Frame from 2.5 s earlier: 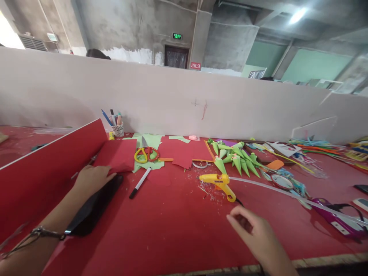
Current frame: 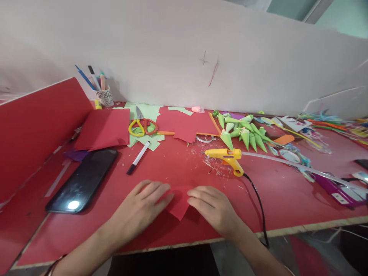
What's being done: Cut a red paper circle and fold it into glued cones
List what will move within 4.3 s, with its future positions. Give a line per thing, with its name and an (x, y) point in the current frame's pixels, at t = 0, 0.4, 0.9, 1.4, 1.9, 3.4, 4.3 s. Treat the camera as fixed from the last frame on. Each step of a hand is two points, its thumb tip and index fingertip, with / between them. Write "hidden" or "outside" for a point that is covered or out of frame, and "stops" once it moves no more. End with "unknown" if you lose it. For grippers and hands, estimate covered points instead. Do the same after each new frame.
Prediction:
small red paper square: (179, 202) (182, 195) (182, 195) (183, 192) stops
left hand: (161, 201)/(174, 196) (170, 207)/(172, 210) (172, 206)/(170, 209) (172, 198)/(167, 202) (170, 198)/(165, 206) (174, 208)/(177, 206) (172, 198)/(167, 206)
right hand: (196, 202)/(188, 203) (187, 211)/(181, 209) (195, 204)/(191, 207) (196, 201)/(196, 207) (196, 201)/(198, 208) (200, 207)/(194, 208) (201, 204)/(200, 210)

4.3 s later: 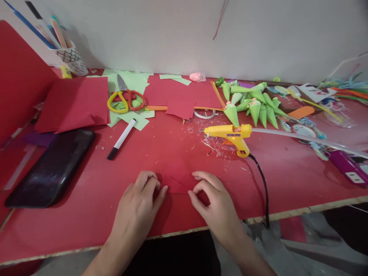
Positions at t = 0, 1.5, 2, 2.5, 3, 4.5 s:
left hand: (162, 185)/(157, 193) (161, 182)/(157, 189) (163, 191)/(165, 190) (165, 189)/(164, 189) (166, 185)/(160, 190) (165, 206)/(183, 192)
right hand: (196, 190)/(195, 197) (181, 210)/(171, 189) (185, 198)/(182, 180) (190, 188)/(186, 193) (189, 185)/(187, 192) (193, 186)/(193, 192)

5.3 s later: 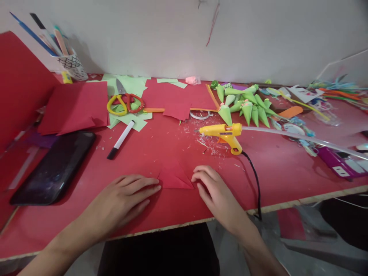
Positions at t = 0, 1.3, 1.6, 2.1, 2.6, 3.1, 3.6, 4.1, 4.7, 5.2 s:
small red paper square: (175, 177) (174, 173) (173, 171) (177, 175) (176, 178) (174, 186) (171, 185) (174, 181) (175, 181) (179, 191)
left hand: (146, 199)/(161, 190) (147, 194)/(161, 189) (158, 196)/(167, 179) (170, 189)/(169, 179) (168, 179)/(172, 177) (159, 186)/(174, 182) (162, 188)/(166, 186) (170, 191)/(162, 192) (166, 191)/(159, 195) (167, 198)/(179, 175)
right hand: (204, 185)/(192, 183) (193, 195)/(185, 178) (191, 185)/(180, 174) (189, 186)/(173, 167) (183, 196)/(184, 161) (181, 198)/(174, 194) (177, 186)/(181, 187) (177, 182)/(182, 186) (178, 183)/(181, 185) (184, 177)/(176, 182)

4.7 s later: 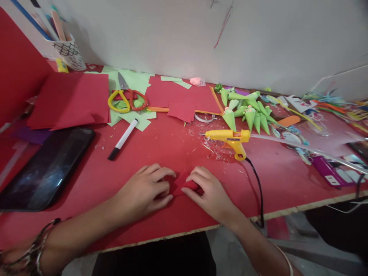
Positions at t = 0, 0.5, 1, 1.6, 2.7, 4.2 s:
small red paper square: (181, 186) (185, 196) (186, 196) (179, 181) stops
left hand: (171, 195)/(163, 199) (172, 204)/(185, 179) (178, 203)/(180, 185) (173, 198)/(171, 197) (176, 189)/(161, 198) (160, 208)/(181, 199)
right hand: (184, 188)/(187, 189) (191, 182)/(182, 186) (187, 206)/(188, 187) (190, 193)/(186, 193) (191, 186)/(193, 191) (196, 185)/(196, 189)

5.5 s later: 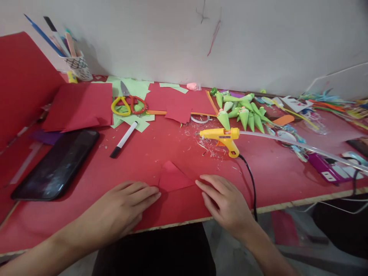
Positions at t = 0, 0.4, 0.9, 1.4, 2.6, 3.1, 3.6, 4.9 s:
small red paper square: (174, 178) (174, 180) (180, 191) (185, 190) (185, 188) (186, 187) (185, 188) (178, 193)
left hand: (141, 203)/(162, 197) (154, 197)/(163, 192) (185, 210)/(180, 184) (181, 196)/(181, 186) (180, 189)/(176, 193) (178, 189)/(174, 192) (178, 189)/(174, 193) (172, 188)/(174, 188)
right hand: (206, 192)/(195, 182) (190, 188)/(179, 170) (192, 191)/(188, 187) (191, 191)/(188, 184) (194, 185)/(193, 188) (198, 183)/(193, 183) (202, 201)/(187, 191) (176, 226)/(158, 217)

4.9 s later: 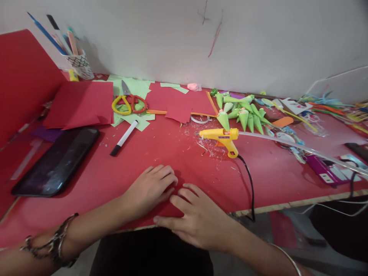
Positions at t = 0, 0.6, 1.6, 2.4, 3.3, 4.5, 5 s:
small red paper square: (177, 192) (178, 180) (171, 191) (167, 190) (169, 187) (169, 184) (170, 182)
left hand: (171, 187)/(173, 187) (166, 193)/(174, 186) (162, 189)/(171, 185) (164, 203)/(165, 197) (158, 197)/(163, 193) (139, 234)/(164, 205) (138, 230)/(163, 202)
right hand: (174, 224)/(156, 215) (184, 201)/(176, 186) (179, 190)/(176, 189) (169, 191)/(172, 189) (171, 185)/(179, 184) (171, 181)/(174, 178) (173, 216)/(163, 202)

